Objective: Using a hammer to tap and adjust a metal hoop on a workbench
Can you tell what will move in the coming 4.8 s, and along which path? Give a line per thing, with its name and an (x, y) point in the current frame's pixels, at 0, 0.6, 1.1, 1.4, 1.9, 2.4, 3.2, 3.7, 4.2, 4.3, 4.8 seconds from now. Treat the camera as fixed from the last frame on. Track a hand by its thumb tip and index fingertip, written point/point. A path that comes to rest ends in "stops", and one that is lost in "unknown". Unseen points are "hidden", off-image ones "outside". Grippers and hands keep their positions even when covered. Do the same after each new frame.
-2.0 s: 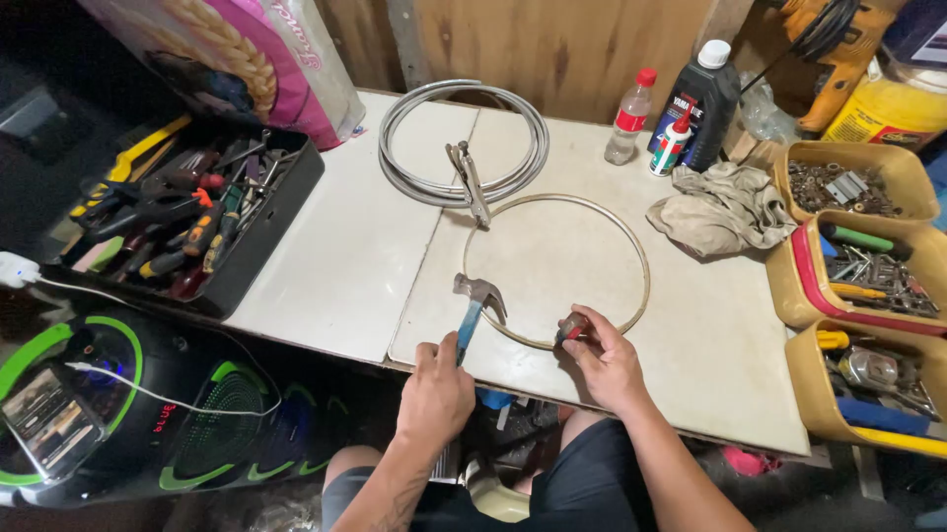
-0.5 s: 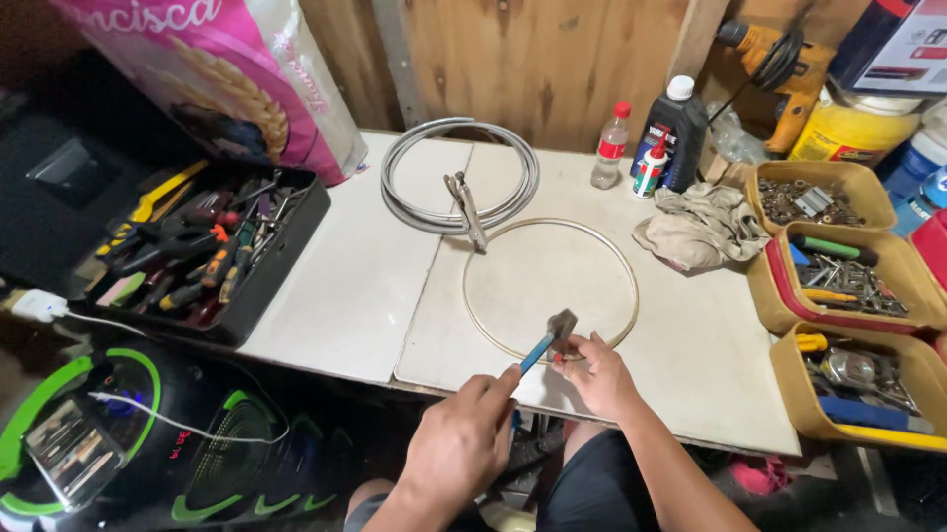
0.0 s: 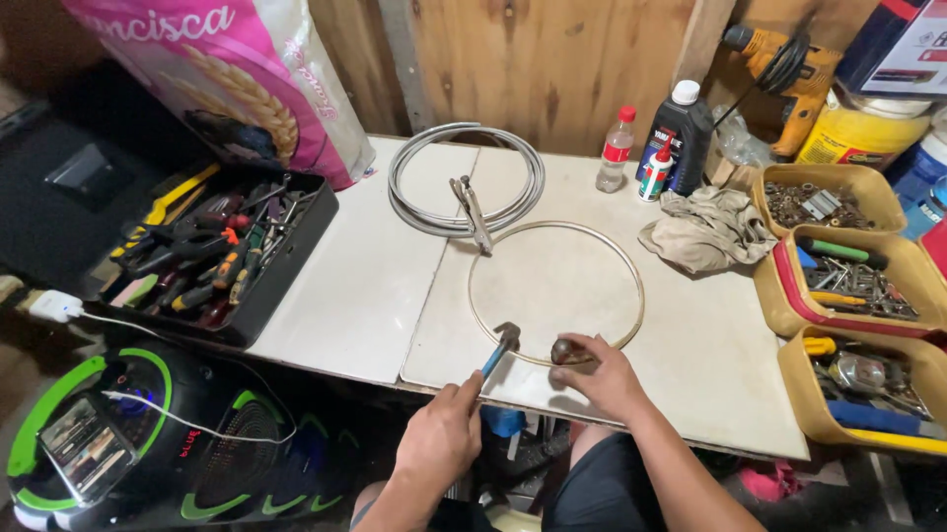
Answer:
claw hammer with blue handle: (494, 358) (500, 367) (499, 370) (499, 369) (500, 370) (500, 369) (526, 333) (552, 348) (543, 367) (544, 348) (536, 343)
stubby red-handled screwdriver: (564, 352) (576, 351) (597, 355) (587, 347) (587, 350) (587, 349) (572, 350) stops
left hand: (474, 412)/(480, 374) (480, 421)/(485, 382) (479, 422)/(485, 386) (480, 423)/(484, 385) (480, 423)/(486, 385) (482, 422)/(485, 387) (511, 390)/(511, 348) (527, 408)/(532, 366) (517, 431)/(526, 381) (514, 411)/(523, 368) (512, 401)/(515, 360)
right hand: (554, 373)/(559, 339) (566, 352)/(564, 342) (605, 349)/(601, 348) (582, 355)/(594, 333) (583, 358)/(591, 335) (580, 359)/(588, 335) (562, 367)/(566, 345) (560, 370)/(562, 351) (563, 374)/(560, 361) (560, 372)/(561, 353) (559, 373)/(561, 349)

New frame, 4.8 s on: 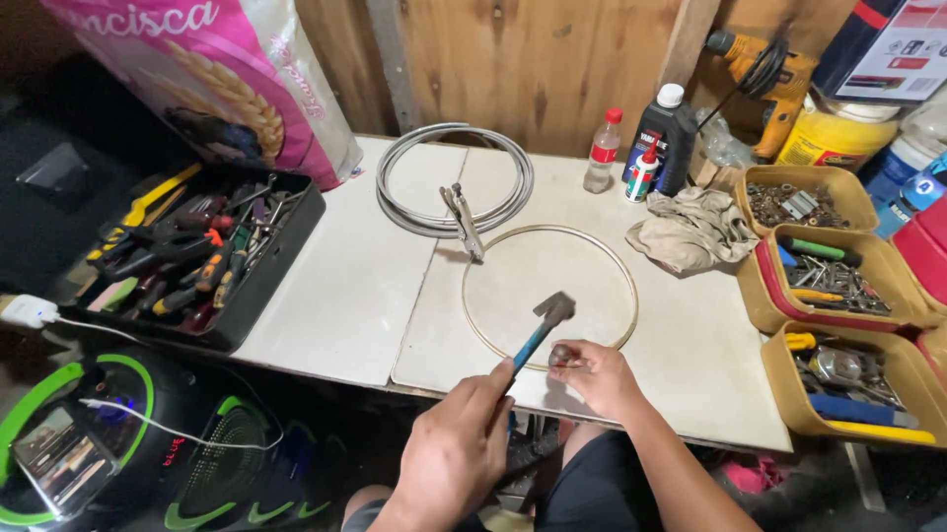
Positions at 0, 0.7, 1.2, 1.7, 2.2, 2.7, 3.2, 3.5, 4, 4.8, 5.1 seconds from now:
claw hammer with blue handle: (530, 344) (473, 376) (485, 366) (488, 363) (489, 365) (490, 363) (489, 363) (489, 363) (489, 363) (545, 351) (542, 323)
stubby red-handled screwdriver: (559, 356) (559, 355) (562, 355) (588, 358) (579, 345) (573, 348) (573, 351) (573, 350) (573, 348) (567, 351) (562, 347)
left hand: (507, 402)/(509, 361) (459, 430)/(459, 389) (461, 423)/(468, 379) (463, 420)/(470, 377) (466, 418)/(473, 378) (467, 417)/(473, 376) (467, 417)/(473, 376) (466, 417)/(472, 377) (467, 418)/(472, 376) (519, 415)/(530, 363) (517, 383)/(521, 340)
right hand: (551, 373)/(552, 349) (549, 371)/(552, 348) (548, 359)/(551, 351) (599, 347)/(600, 343) (590, 335)/(591, 330) (577, 340)/(582, 334) (580, 343)/(583, 337) (580, 343)/(584, 336) (570, 347)/(579, 335) (549, 360)/(562, 363) (550, 362)/(556, 341)

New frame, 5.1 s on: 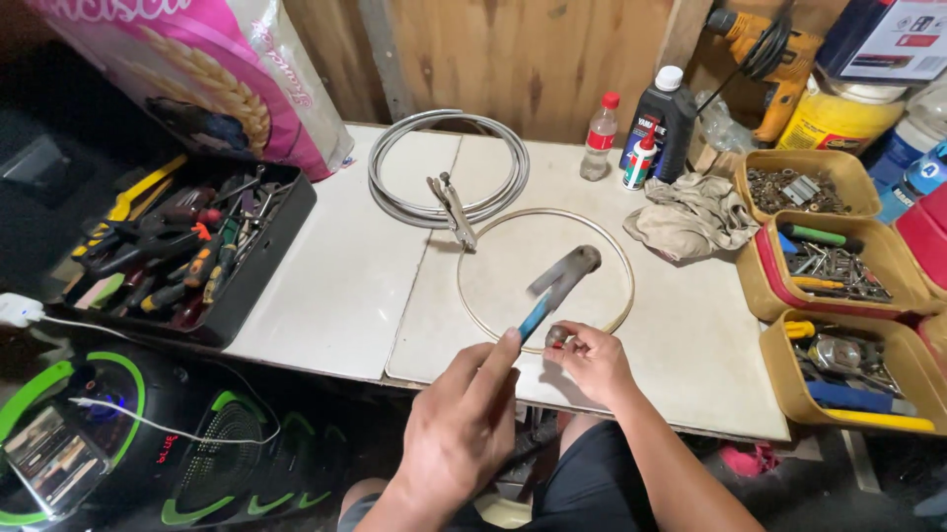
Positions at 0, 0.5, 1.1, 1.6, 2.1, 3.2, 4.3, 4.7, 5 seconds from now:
claw hammer with blue handle: (534, 316) (528, 323) (524, 346) (526, 345) (479, 353) (481, 352) (481, 353) (489, 338) (516, 339)
left hand: (509, 377)/(512, 335) (505, 386)/(497, 347) (499, 409)/(506, 360) (498, 400)/(507, 354) (460, 407)/(464, 366) (460, 411)/(465, 366) (463, 411)/(466, 369) (475, 385)/(471, 339) (497, 392)/(498, 344)
right hand: (545, 352)/(551, 331) (544, 352)/(549, 330) (541, 352)/(544, 332) (540, 354)/(546, 344) (538, 347)/(549, 335) (575, 327)/(583, 316) (546, 349)/(558, 317) (545, 349)/(550, 319) (547, 349)/(543, 326)

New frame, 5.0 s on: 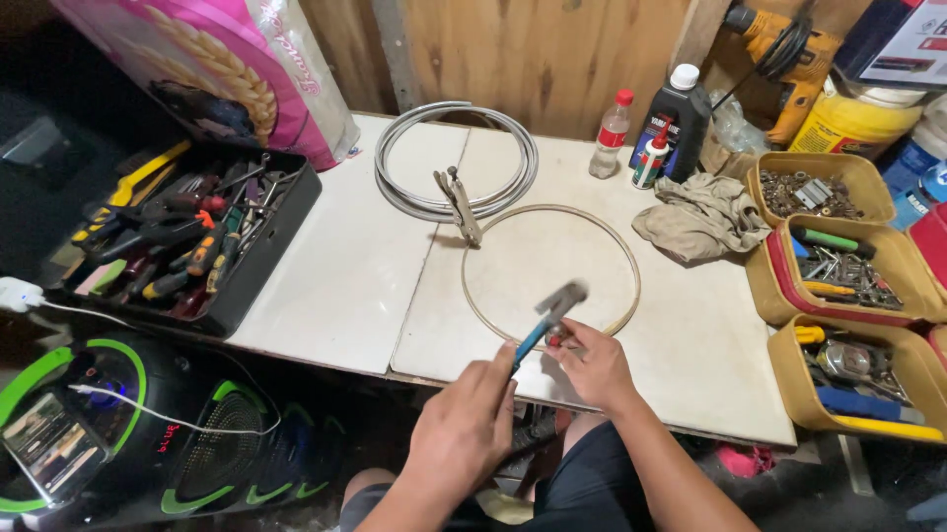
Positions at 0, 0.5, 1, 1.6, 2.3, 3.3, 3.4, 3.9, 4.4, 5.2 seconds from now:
claw hammer with blue handle: (531, 338) (540, 336) (534, 340) (480, 349) (492, 343) (494, 345) (494, 346) (493, 345) (493, 345) (501, 337)
stubby red-handled screwdriver: (556, 335) (557, 339) (554, 339) (552, 337) (582, 343) (575, 340) (582, 345) (571, 336) (571, 336) (559, 334)
left hand: (510, 391)/(512, 344) (515, 400)/(522, 349) (510, 406)/(515, 356) (467, 410)/(473, 364) (461, 406)/(476, 358) (471, 407)/(481, 361) (471, 406)/(480, 362) (474, 407)/(481, 362) (475, 407)/(481, 362) (488, 385)/(484, 338)
right hand: (556, 348)/(552, 324) (558, 348)/(551, 326) (551, 351)/(554, 325) (552, 354)/(551, 327) (594, 346)/(600, 334) (570, 351)/(578, 329) (590, 348)/(593, 335) (572, 342)/(579, 326) (569, 342)/(579, 327) (549, 347)/(557, 325)

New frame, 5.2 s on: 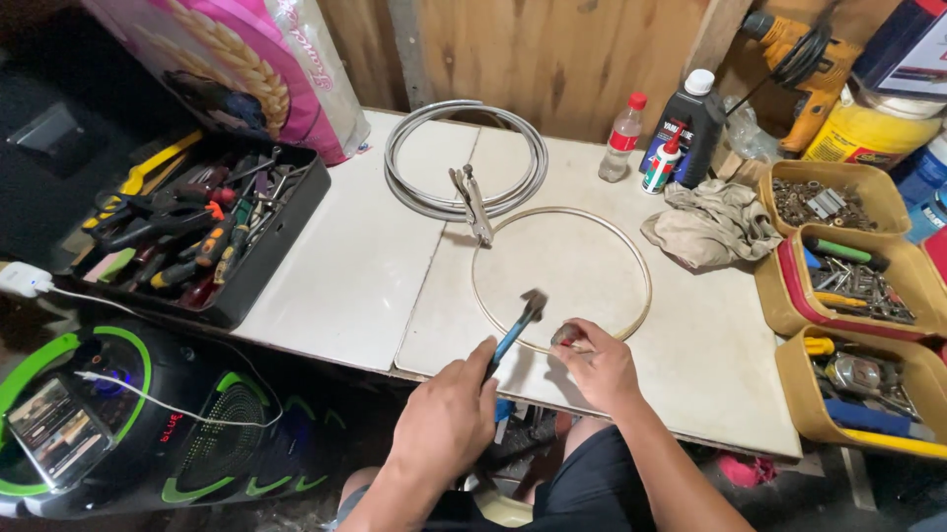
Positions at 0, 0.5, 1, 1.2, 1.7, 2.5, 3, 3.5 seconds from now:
claw hammer with blue handle: (507, 338) (530, 326) (532, 323) (531, 318) (530, 323) (481, 350) (459, 345) (411, 317)
left hand: (494, 387)/(490, 339) (507, 383)/(513, 339) (509, 379)/(514, 326) (511, 388)/(509, 345) (509, 393)/(513, 347) (462, 408)/(469, 365) (446, 388)/(444, 358) (546, 389)/(597, 357)
right hand: (555, 350)/(563, 328) (549, 353)/(554, 331) (548, 355)/(552, 333) (548, 356)/(554, 330) (545, 356)/(549, 333) (547, 362)/(556, 331) (554, 351)/(567, 339) (620, 331)/(600, 331)

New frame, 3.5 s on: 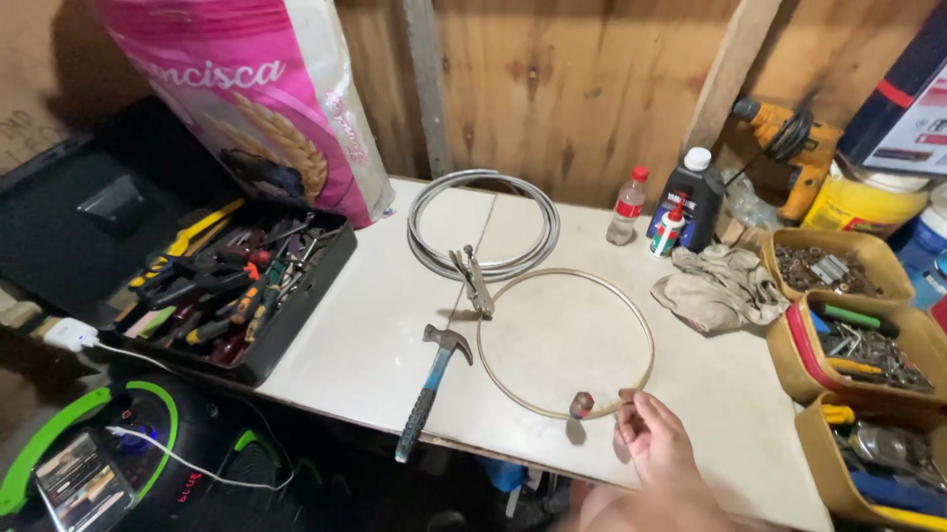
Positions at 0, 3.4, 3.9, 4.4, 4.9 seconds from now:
right hand: (639, 397)/(619, 397) (636, 393)/(614, 399) (637, 396)/(614, 401) (622, 396)/(603, 402) (602, 408)/(601, 392)

